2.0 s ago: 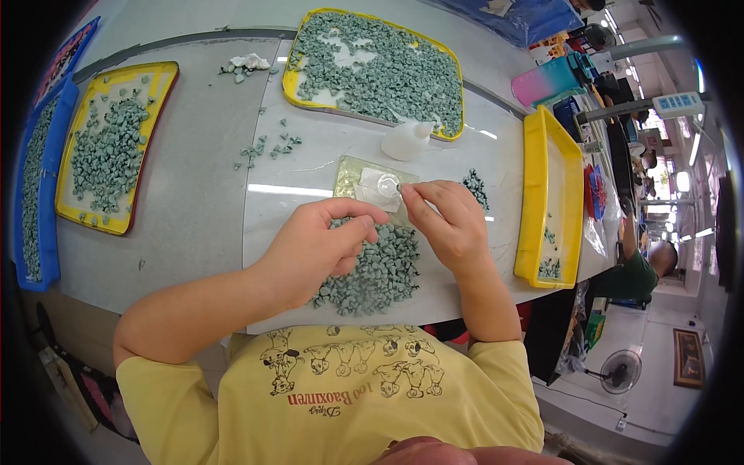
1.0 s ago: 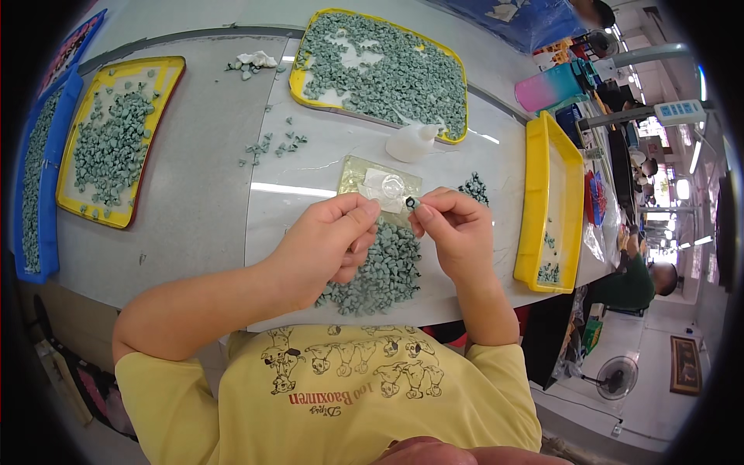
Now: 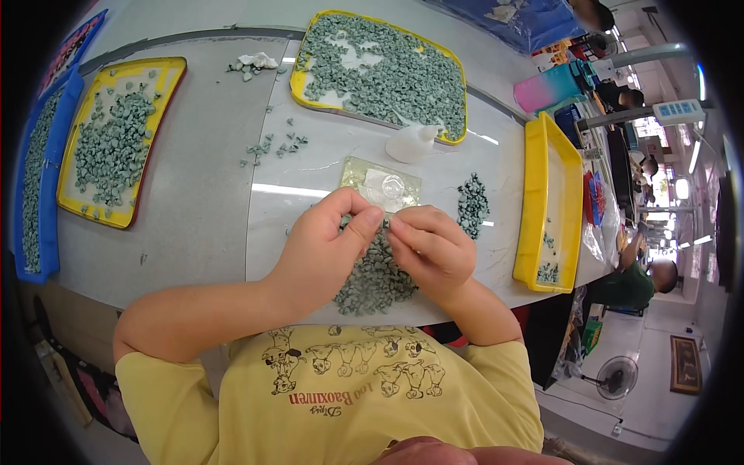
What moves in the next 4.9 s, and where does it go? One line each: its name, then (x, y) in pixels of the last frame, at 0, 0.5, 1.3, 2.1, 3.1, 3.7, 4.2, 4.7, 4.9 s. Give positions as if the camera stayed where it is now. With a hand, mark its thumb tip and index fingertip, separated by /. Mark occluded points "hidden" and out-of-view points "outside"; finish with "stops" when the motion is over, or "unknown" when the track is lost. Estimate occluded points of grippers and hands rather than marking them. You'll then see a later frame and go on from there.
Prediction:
small dark green plastic part: hidden hidden (465, 190) (398, 218) hidden hidden hidden hidden hidden
small dark green plastic part: hidden hidden hidden hidden (408, 187) (416, 197) (408, 212) (394, 221) (390, 224)
left hand: (374, 211)/(372, 228) (379, 222)/(374, 234) (382, 208)/(389, 221) (388, 218)/(392, 232) (364, 204)/(365, 218) (377, 209)/(382, 213) (382, 204)/(374, 221) (375, 199)/(359, 224) (375, 203)/(357, 230)
right hand: (389, 235)/(393, 220) (392, 236)/(394, 225) (466, 195)/(468, 182) (413, 231)/(410, 216) (417, 203)/(418, 193) (422, 204)/(421, 201) (415, 222)/(414, 213) (398, 237)/(403, 227) (394, 241)/(396, 232)

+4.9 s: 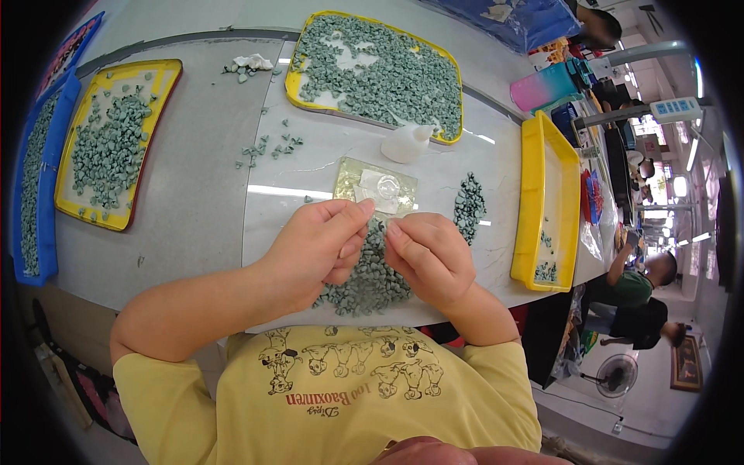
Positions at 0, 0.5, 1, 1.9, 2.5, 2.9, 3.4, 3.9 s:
small dark green plastic part: (385, 223) (372, 228) (405, 212) (427, 223) (461, 198) (441, 239) hidden hidden
handful of pale green plastic pieces: hidden hidden hidden hidden (340, 160) (382, 186) (393, 192) (339, 155)
left hand: (369, 203)/(351, 230) (361, 216)/(357, 241) (336, 171)/(343, 198) (337, 185)/(338, 178) (360, 173)/(356, 170) (406, 158)/(401, 164) (409, 172)/(417, 174) (349, 122)/(360, 123)
right hand: (389, 241)/(390, 231) (376, 243)/(379, 237) (403, 224)/(411, 216) (432, 233)/(434, 223) (468, 199)/(459, 202) (456, 236)/(453, 231) (509, 193)/(509, 185) (494, 192)/(496, 183)

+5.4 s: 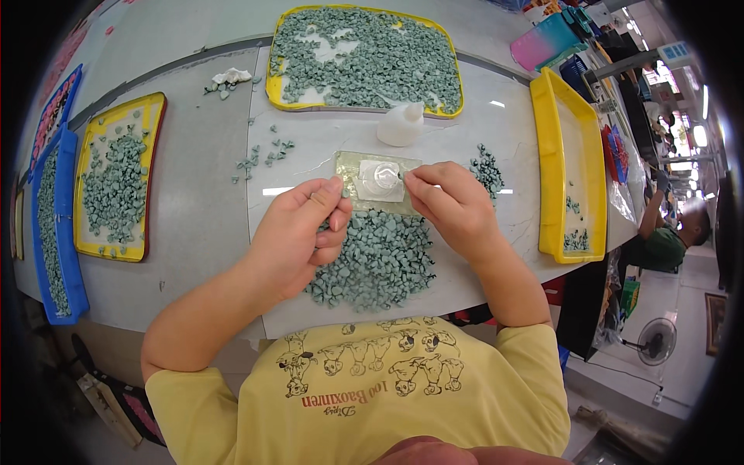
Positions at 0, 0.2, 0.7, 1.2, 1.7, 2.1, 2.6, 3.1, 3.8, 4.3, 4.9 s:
small dark green plastic part: (401, 174) (398, 171) (416, 198) stops
handful of pale green plastic pieces: (323, 223) (317, 211) (322, 205) (364, 211) (510, 236) (551, 251) (577, 261) (560, 267) (481, 270) (475, 273) (506, 246)
left hand: (335, 183)/(343, 202) (343, 194)/(355, 205) (351, 195)/(357, 195) (393, 205)/(395, 207) (524, 233)/(518, 237) (575, 258)/(574, 253) (579, 257)/(575, 260) (564, 241)/(565, 244) (494, 233)/(495, 239) (490, 242)/(489, 251) (522, 238)/(518, 244)
right hand: (417, 192)/(414, 179) (412, 193)/(408, 179) (444, 157)/(439, 146) (462, 181)/(456, 174) (552, 195)/(548, 189) (581, 221)/(578, 220) (585, 230)/(583, 231) (570, 220)/(570, 220) (521, 199)/(516, 188) (497, 207)/(492, 197) (541, 223)/(539, 213)

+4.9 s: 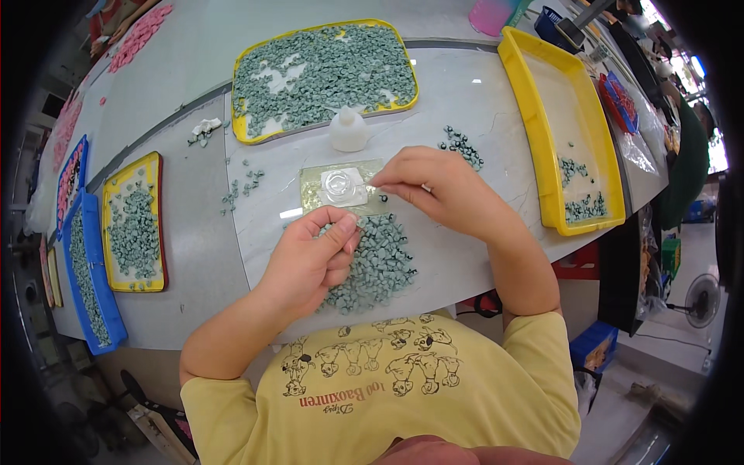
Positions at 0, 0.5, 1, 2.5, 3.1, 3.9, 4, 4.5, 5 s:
handful of pale green plastic pieces: (324, 230) (243, 220) (197, 214) (186, 225) (183, 229) (178, 235) (177, 236) (174, 238) (171, 242)
left hand: (348, 219)/(352, 226) (312, 211)/(321, 221) (195, 189)/(203, 190) (184, 204)/(192, 204) (181, 208)/(188, 208) (174, 215)/(181, 216) (173, 215)/(180, 217) (170, 220)/(176, 221) (166, 223)/(173, 224)
right hand: (394, 194)/(382, 183) (363, 198)/(354, 182) (314, 161)/(309, 156) (291, 195)/(276, 191) (285, 200)/(268, 196) (274, 205)/(260, 204) (272, 206)/(260, 204) (268, 211)/(257, 209) (258, 211)/(250, 211)

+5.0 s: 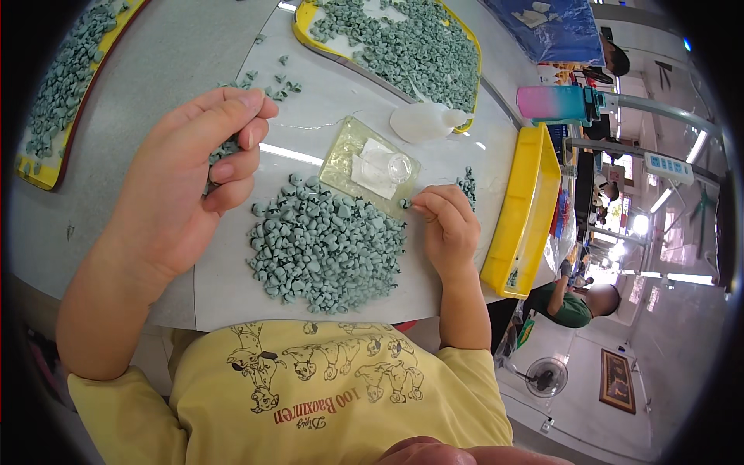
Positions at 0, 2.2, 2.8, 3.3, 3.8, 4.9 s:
small dark green plastic part: (405, 203) hidden (488, 239) (529, 335) (541, 322) (512, 334)
handful of pale green plastic pieces: (222, 157) (331, 188) (352, 190) (491, 364) (439, 363) hidden
left hand: (255, 93)/(267, 111) (371, 125)/(371, 148) (394, 125)/(393, 152) (543, 341)/(514, 352) (513, 331)/(485, 348) (505, 343)/(493, 341)
right hand: (424, 203)/(422, 199) (467, 247)/(473, 242) (489, 252)/(497, 248) (515, 357)/(534, 361) (528, 343)/(549, 332) (504, 329)/(540, 333)

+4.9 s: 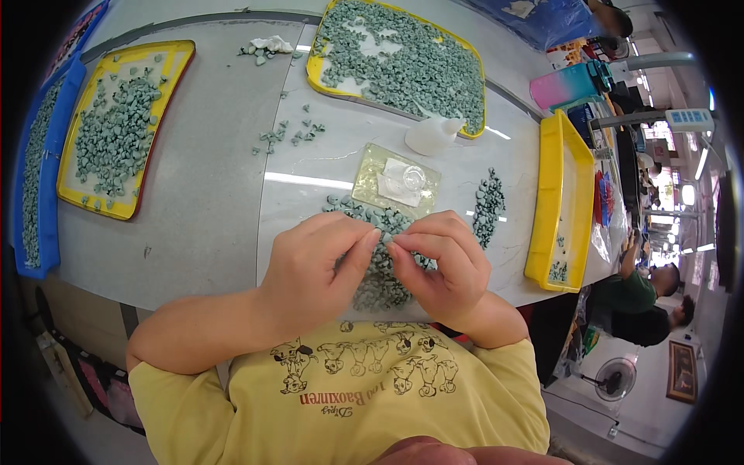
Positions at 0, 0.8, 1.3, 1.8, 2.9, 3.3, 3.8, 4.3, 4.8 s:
small dark green plastic part: (386, 238) (386, 248) (398, 246) (400, 246) (430, 261) (443, 270) (441, 272) (436, 266) (437, 258)
left hand: (372, 238)/(367, 238) (367, 253)/(374, 238) (384, 248)/(385, 242) (385, 236)/(381, 262) (421, 262)/(417, 284) (426, 259)/(425, 288) (426, 255)/(417, 292) (417, 251)/(415, 282) (427, 266)/(424, 276)
right hand: (396, 243)/(406, 237) (391, 251)/(404, 252) (399, 253)/(412, 250) (399, 261)/(407, 236) (435, 269)/(439, 253) (444, 278)/(455, 264) (443, 277)/(450, 266) (442, 271)/(452, 262) (442, 270)/(454, 260)

